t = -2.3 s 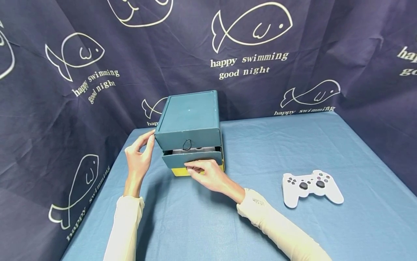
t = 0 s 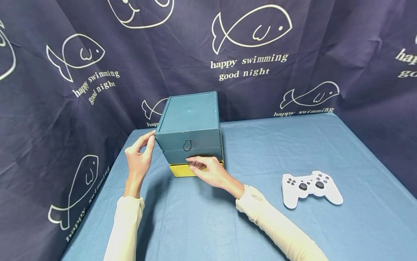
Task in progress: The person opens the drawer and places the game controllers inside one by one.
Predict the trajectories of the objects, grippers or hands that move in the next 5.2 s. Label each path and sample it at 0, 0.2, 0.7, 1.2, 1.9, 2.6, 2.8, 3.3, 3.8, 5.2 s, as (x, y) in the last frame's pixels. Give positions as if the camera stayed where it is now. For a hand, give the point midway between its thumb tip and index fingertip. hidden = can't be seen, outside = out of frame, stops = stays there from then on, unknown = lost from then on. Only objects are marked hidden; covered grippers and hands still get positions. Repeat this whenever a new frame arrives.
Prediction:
yellow drawer with black loop handle: (194, 170) (194, 170) (194, 170) (194, 170) (196, 169) (196, 170) (196, 171) (196, 172) (196, 174) (196, 179)
right hand: (192, 166) (193, 166) (200, 173) (201, 176) (200, 178) (200, 181) (200, 182) (200, 183) (201, 188) (202, 200)

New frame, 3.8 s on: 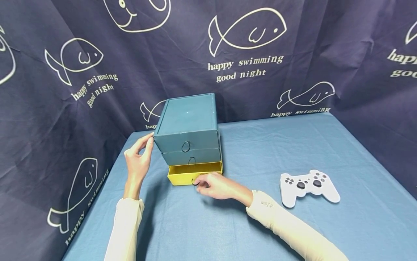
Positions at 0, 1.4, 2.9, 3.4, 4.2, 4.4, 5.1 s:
yellow drawer with black loop handle: (195, 175) (195, 180) (195, 183) stops
right hand: (200, 189) (201, 200) (202, 210) (201, 215) stops

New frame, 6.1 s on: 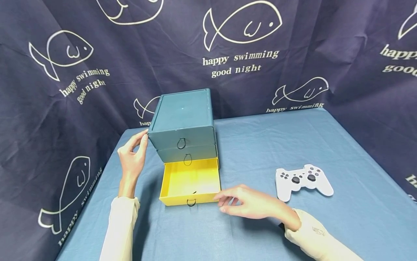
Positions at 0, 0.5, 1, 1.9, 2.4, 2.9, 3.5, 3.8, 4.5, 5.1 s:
right hand: (222, 207) (242, 196) (261, 189) (298, 175) (316, 172) (330, 173) (330, 177) (327, 178) (323, 179) (322, 181)

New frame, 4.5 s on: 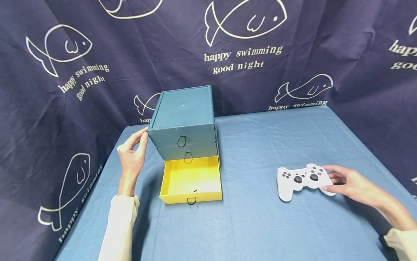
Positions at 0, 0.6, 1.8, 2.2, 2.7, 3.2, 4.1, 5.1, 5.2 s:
white game controller: (306, 178) (303, 179) (299, 175) (295, 174) (285, 172) (273, 170) (252, 168) (227, 168) (225, 168)
right hand: (326, 179) (324, 181) (321, 177) (317, 177) (307, 175) (295, 172) (274, 169) (249, 171) (247, 171)

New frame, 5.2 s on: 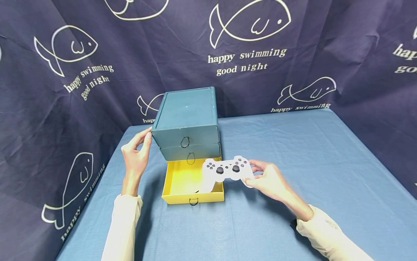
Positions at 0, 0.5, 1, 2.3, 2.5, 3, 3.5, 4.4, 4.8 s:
white game controller: (227, 170) (218, 170) (213, 170) (209, 171) (209, 172) (205, 172) (203, 173) (201, 174) (200, 175)
right hand: (250, 172) (242, 173) (237, 171) (229, 170) (229, 171) (223, 172) (219, 173) (217, 175) (216, 176)

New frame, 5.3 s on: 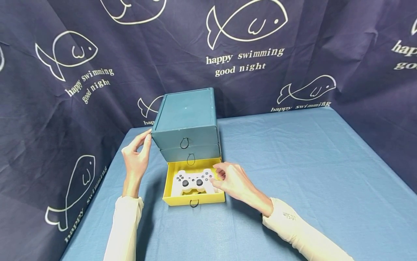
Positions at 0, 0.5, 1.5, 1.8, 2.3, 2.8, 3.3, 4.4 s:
right hand: (217, 175) (215, 179) (199, 208) (198, 210) (197, 212) (197, 213) (197, 209) (197, 198)

